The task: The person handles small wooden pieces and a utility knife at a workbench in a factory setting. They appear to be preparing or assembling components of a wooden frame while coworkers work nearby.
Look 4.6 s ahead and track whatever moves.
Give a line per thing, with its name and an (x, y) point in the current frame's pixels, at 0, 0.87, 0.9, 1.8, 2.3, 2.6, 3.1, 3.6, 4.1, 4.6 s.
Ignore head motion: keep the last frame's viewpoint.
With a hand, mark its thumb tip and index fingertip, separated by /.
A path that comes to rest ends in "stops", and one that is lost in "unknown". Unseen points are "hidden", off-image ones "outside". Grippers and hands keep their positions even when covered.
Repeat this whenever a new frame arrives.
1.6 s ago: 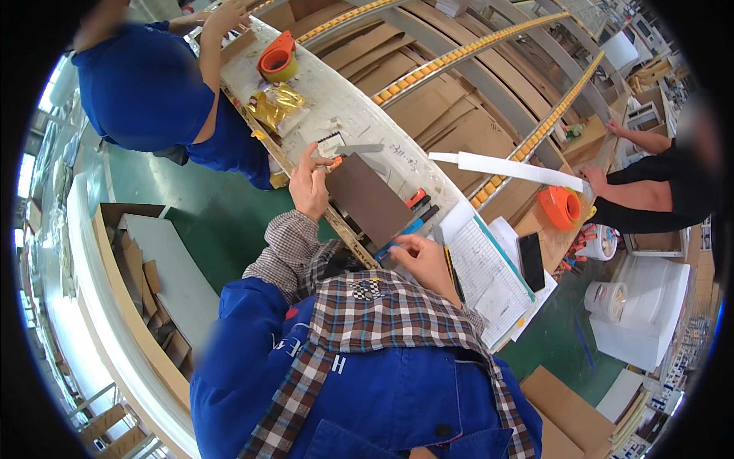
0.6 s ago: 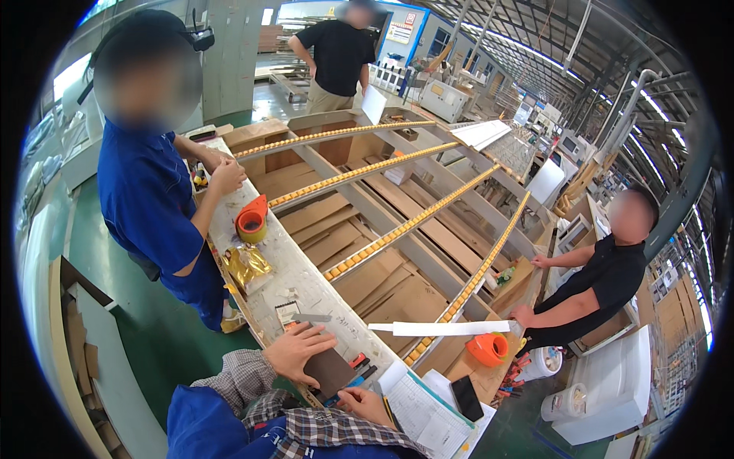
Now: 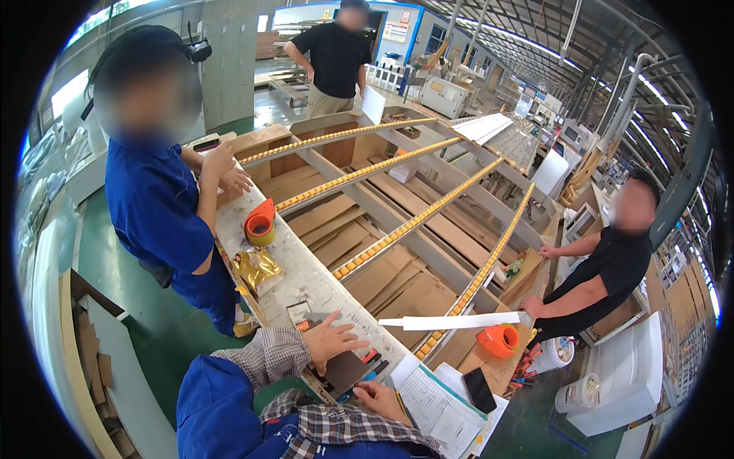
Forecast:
left hand: (319, 372)/(368, 343) (317, 371)/(350, 348) (318, 371)/(350, 348) (319, 370)/(354, 348) (315, 370)/(351, 349) (318, 371)/(355, 349) (318, 369)/(349, 350) (313, 371)/(342, 348) (315, 370)/(340, 350) (313, 370)/(336, 351)
right hand: (356, 389)/(356, 387) (355, 390)/(357, 386) (355, 390)/(357, 386) (359, 391)/(363, 386) (356, 392)/(359, 387) (359, 393)/(361, 388) (357, 393)/(361, 388) (356, 394)/(359, 388) (360, 391)/(365, 379) (359, 390)/(371, 367)

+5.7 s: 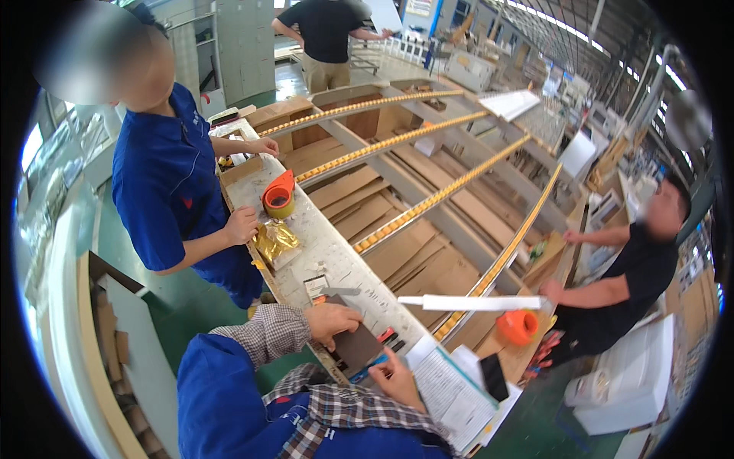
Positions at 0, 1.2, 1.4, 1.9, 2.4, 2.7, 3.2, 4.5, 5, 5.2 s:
right hand: (372, 370)/(386, 348) (374, 368)/(388, 347) (373, 368)/(387, 347) (373, 367)/(386, 348) (375, 368)/(386, 349) (373, 368)/(385, 350) (379, 366)/(390, 350) (387, 364)/(396, 350) (344, 358)/(355, 339) (339, 365)/(350, 343)

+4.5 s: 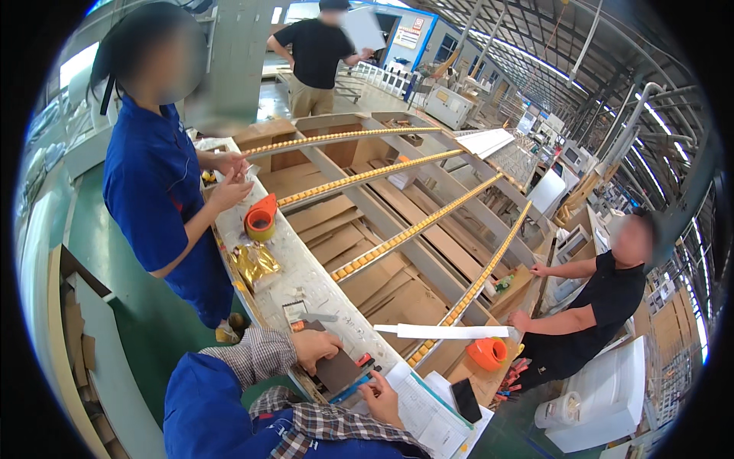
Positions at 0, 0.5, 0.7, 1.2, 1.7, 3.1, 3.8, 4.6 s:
small dark brown wooden board: (330, 361) (327, 357) (327, 357) (324, 353) (320, 350) (324, 356) (323, 356) (329, 355)
left hand: (311, 373)/(324, 358) (308, 370)/(320, 354) (309, 369)/(320, 354) (305, 361)/(318, 344) (315, 369)/(321, 358) (295, 322)/(291, 300) (297, 326)/(293, 306) (344, 377)/(326, 327)
right hand: (362, 386)/(370, 373) (322, 379)/(333, 361) (317, 386)/(327, 365) (319, 386)/(328, 363) (321, 390)/(328, 366) (356, 385)/(355, 376) (354, 387)/(351, 380) (354, 385)/(350, 380)

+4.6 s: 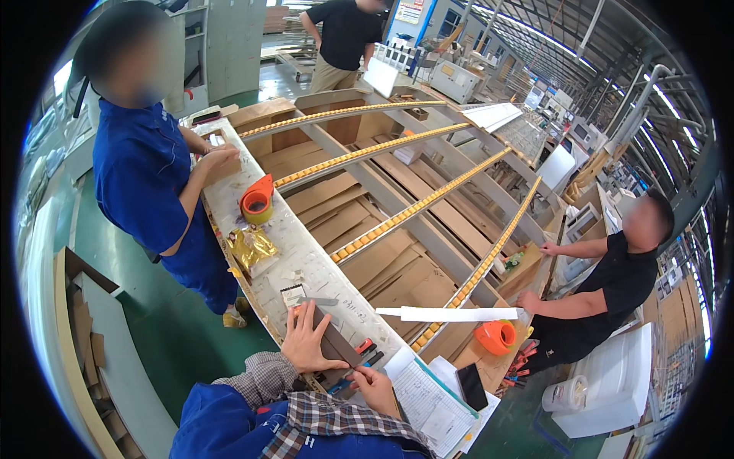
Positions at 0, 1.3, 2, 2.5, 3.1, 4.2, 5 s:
small dark brown wooden board: (331, 343) (327, 346) (326, 349) (324, 353) (322, 353) (313, 359) (323, 348)
right hand: (357, 373)/(354, 368) (352, 372)/(360, 354) (350, 376)/(351, 365) (347, 378)/(346, 370) (338, 380)/(339, 377) (335, 380)/(337, 369) (341, 374)/(344, 359)

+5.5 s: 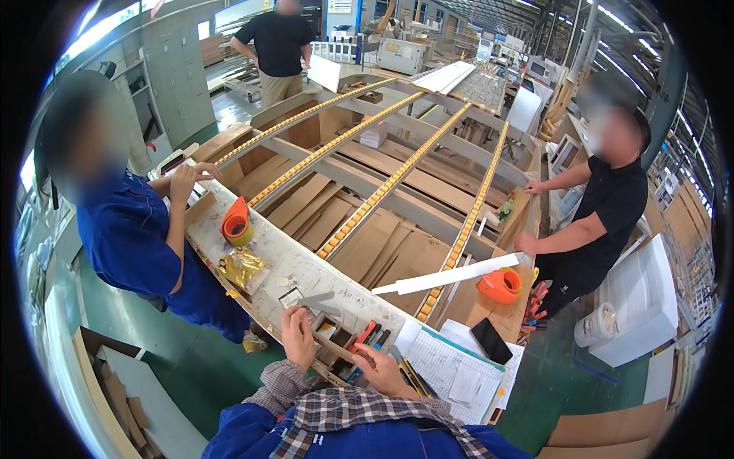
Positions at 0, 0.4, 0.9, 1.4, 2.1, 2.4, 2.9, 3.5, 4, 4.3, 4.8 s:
small dark brown wooden board: (333, 349) (333, 349) (337, 350) (335, 350) (332, 340) (337, 351) (344, 327) (332, 327) (333, 350) stops
right hand: (355, 360)/(357, 346) (352, 362)/(349, 359) (354, 364)/(350, 358) (353, 366)/(351, 375) (355, 363)/(353, 370) (360, 361)/(356, 371) (372, 349)/(359, 362) (364, 353)/(355, 364) (354, 361)/(350, 372) (357, 359)/(350, 365) (358, 359)/(351, 365)

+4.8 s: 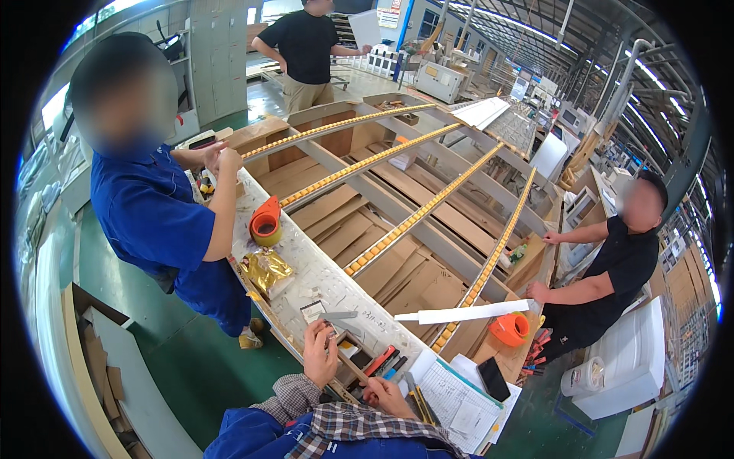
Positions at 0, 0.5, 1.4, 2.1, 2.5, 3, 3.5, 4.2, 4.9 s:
left hand: (333, 340)/(332, 330) (327, 340)/(335, 333) (319, 334)/(324, 328) (319, 334)/(323, 326) (318, 333)/(320, 325) (316, 334)/(315, 324) (317, 334)/(315, 324) (318, 333)/(315, 322) (327, 337)/(319, 325)
right hand: (370, 380)/(360, 384) (369, 381)/(360, 381) (355, 381)/(349, 389) (358, 377)/(350, 382) (359, 377)/(351, 381) stops

